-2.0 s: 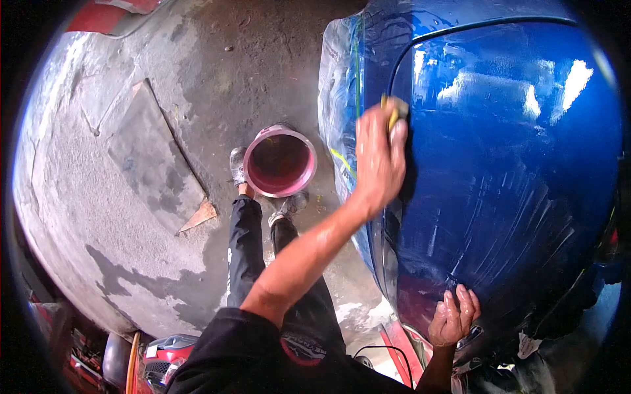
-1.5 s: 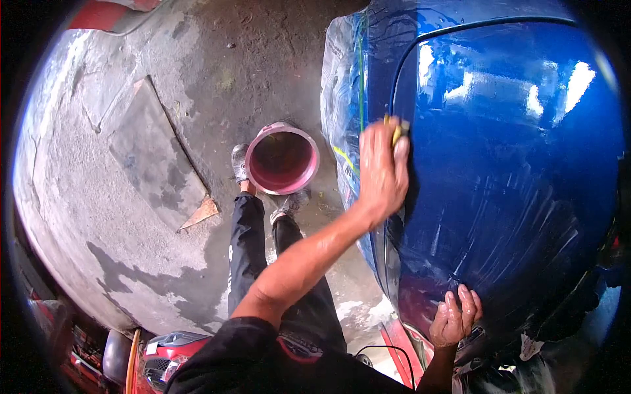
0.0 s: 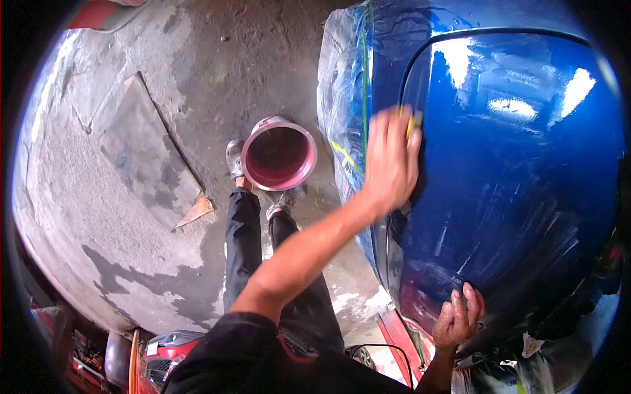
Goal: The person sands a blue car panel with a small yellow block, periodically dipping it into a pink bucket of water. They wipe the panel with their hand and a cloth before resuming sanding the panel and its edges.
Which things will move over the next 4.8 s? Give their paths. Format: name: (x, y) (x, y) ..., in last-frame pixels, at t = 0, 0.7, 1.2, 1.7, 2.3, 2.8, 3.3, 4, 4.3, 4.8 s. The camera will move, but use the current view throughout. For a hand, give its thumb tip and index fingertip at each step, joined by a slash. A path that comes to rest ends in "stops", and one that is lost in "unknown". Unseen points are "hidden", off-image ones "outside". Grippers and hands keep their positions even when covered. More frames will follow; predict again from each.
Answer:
yellow sanding block wrapped in sandpaper: (411, 123) (406, 190) (424, 78) (420, 117) (413, 135) (405, 119) (369, 86) (298, 200) (294, 192) (429, 250)
left hand: (414, 131)/(411, 110) (407, 194)/(406, 169) (429, 89)/(423, 68) (421, 132)/(419, 107) (415, 145)/(413, 123) (410, 133)/(406, 115) (379, 94)/(369, 82) (290, 201)/(295, 192) (288, 196)/(291, 193) (416, 239)/(422, 233)
right hand: (450, 305)/(455, 292) (447, 306)/(451, 294) (445, 304)/(450, 292) (444, 304)/(449, 292) (443, 306)/(448, 294) (431, 310)/(436, 298) (416, 309)/(419, 299) (301, 219)/(305, 205) (292, 215)/(314, 183) (416, 264)/(454, 242)

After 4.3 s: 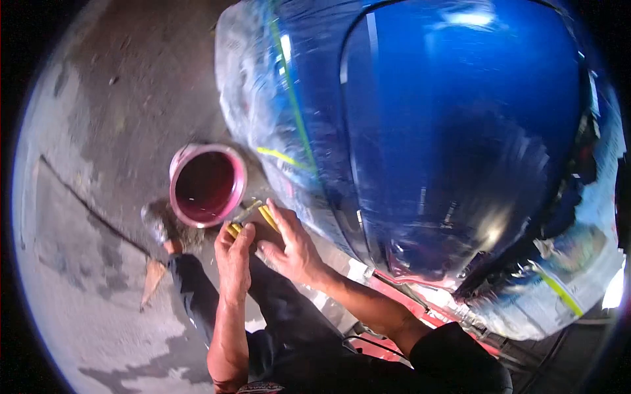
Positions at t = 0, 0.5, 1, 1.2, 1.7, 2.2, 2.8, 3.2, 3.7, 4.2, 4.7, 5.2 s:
yellow sanding block wrapped in sandpaper: (252, 219) (426, 217) (445, 247) (433, 238) (391, 221) (375, 228) (349, 143) (358, 196) (357, 211) (366, 204) (343, 117) (343, 36)
left hand: (249, 226)/(249, 221) (419, 213)/(414, 204) (412, 161)/(374, 121) (407, 212)/(377, 181) (361, 265)/(363, 246) (232, 267)/(225, 256) (232, 260)/(225, 250) (225, 259)/(218, 248) stops
right hand: (263, 244)/(272, 200) (416, 234)/(448, 200) (432, 264)/(453, 238) (418, 253)/(434, 232) (396, 234)/(390, 223) (389, 241)/(369, 230) (366, 162)/(349, 138) (375, 209)/(359, 191) (373, 225)/(357, 209) (382, 217)/(367, 203) (357, 132)/(344, 113) (355, 52)/(342, 31)

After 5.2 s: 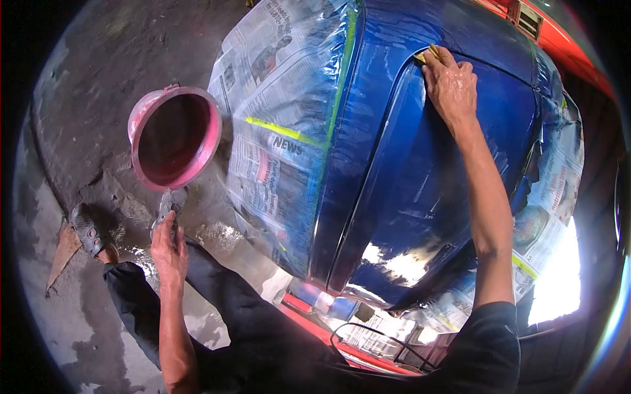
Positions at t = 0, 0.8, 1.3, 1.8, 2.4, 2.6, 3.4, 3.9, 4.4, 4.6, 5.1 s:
yellow sanding block wrapped in sandpaper: (426, 55) (406, 97) (388, 133) (392, 138) (361, 215) (380, 146) (383, 140) (418, 72) (438, 70) (443, 82) (458, 62)
right hand: (428, 67)/(427, 52) (413, 116)/(411, 96) (396, 152)/(390, 131) (397, 156)/(396, 138) (368, 230)/(359, 215) (391, 162)/(384, 144) (396, 155)/(388, 137) (418, 87)/(420, 75) (433, 82)/(437, 68) (439, 96)/(442, 79) (452, 73)/(455, 60)

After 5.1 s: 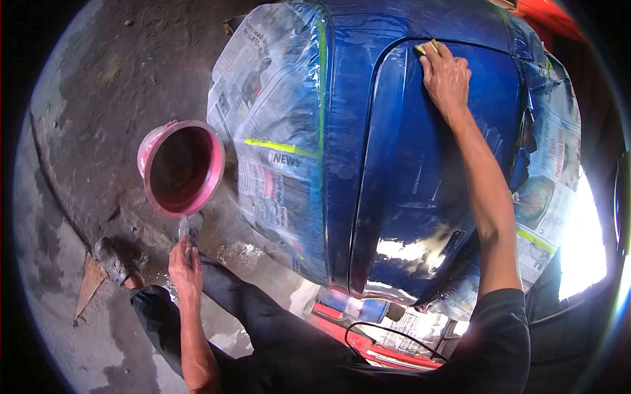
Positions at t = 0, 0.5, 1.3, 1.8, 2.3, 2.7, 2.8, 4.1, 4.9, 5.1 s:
yellow sanding block wrapped in sandpaper: (427, 48) (428, 53) (414, 49) (424, 43) (431, 40) (424, 51) (417, 69) (412, 156) (362, 190) (361, 192)
left hand: (191, 250)/(184, 236) (192, 254)/(185, 239) (194, 247)/(186, 234) (191, 249)/(184, 235) (189, 249)/(183, 234) (191, 247)/(184, 233) (191, 246)/(184, 232) (196, 251)/(190, 237) (202, 255)/(196, 242) (201, 254)/(194, 241)
right hand: (423, 61)/(424, 46) (424, 73)/(423, 59) (411, 58)/(412, 46) (414, 51)/(415, 41) (424, 47)/(424, 37) (419, 64)/(419, 51) (415, 81)/(414, 68) (410, 172)/(411, 157) (374, 202)/(363, 186) (373, 206)/(365, 185)

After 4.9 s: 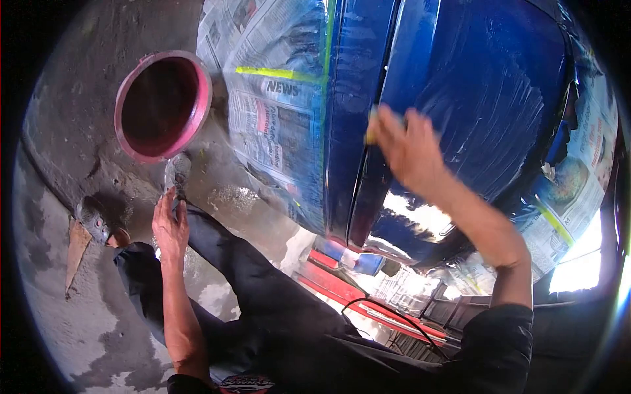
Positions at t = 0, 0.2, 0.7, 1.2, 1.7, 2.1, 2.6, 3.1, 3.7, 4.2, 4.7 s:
yellow sanding block wrapped in sandpaper: (376, 127) (374, 129) (375, 108) (399, 19) outside outside (178, 175) (216, 162) (273, 202) (297, 211) (311, 234)
left hand: (178, 204)/(172, 189) (177, 203)/(169, 189) (176, 205)/(169, 189) (174, 205)/(167, 188) (170, 202)/(163, 187) (167, 202)/(160, 186) (171, 191)/(175, 175) (147, 99)/(142, 99) (353, 48)/(341, 40) (435, 126)/(408, 86) (399, 205)/(382, 184)
right hand: (389, 144)/(377, 122) (387, 149)/(379, 122) (390, 121)/(379, 101) (411, 35)/(405, 17) outside outside (188, 193)/(176, 169) (219, 171)/(216, 161) (274, 205)/(265, 198) (302, 227)/(297, 210) (311, 241)/(306, 232)

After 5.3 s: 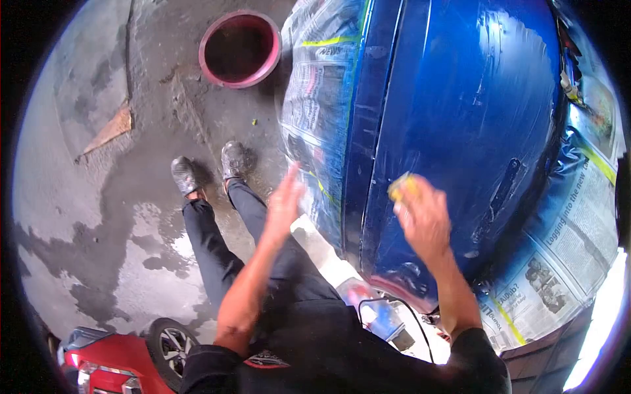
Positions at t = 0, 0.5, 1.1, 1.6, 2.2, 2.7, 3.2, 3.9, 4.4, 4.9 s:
yellow sanding block wrapped in sandpaper: (402, 188) (373, 170) (386, 95) (393, 56) (395, 43) (383, 62) (374, 123) (394, 94) (426, 132) (444, 143)
left hand: (299, 184)/(295, 166) (217, 204)/(215, 194) (218, 196)/(215, 187) (220, 194)/(216, 186) (219, 192)/(216, 184) (221, 194)/(218, 187) (219, 192)/(218, 186) (221, 192)/(219, 186) (224, 194)/(222, 188) (225, 195)/(223, 190)
right hand: (400, 210)/(403, 186) (383, 186)/(374, 166) (399, 109)/(386, 90) (405, 75)/(391, 58) (401, 59)/(395, 44) (392, 75)/(383, 60) (386, 135)/(375, 121) (399, 110)/(396, 90) (421, 153)/(423, 133) (438, 159)/(441, 139)

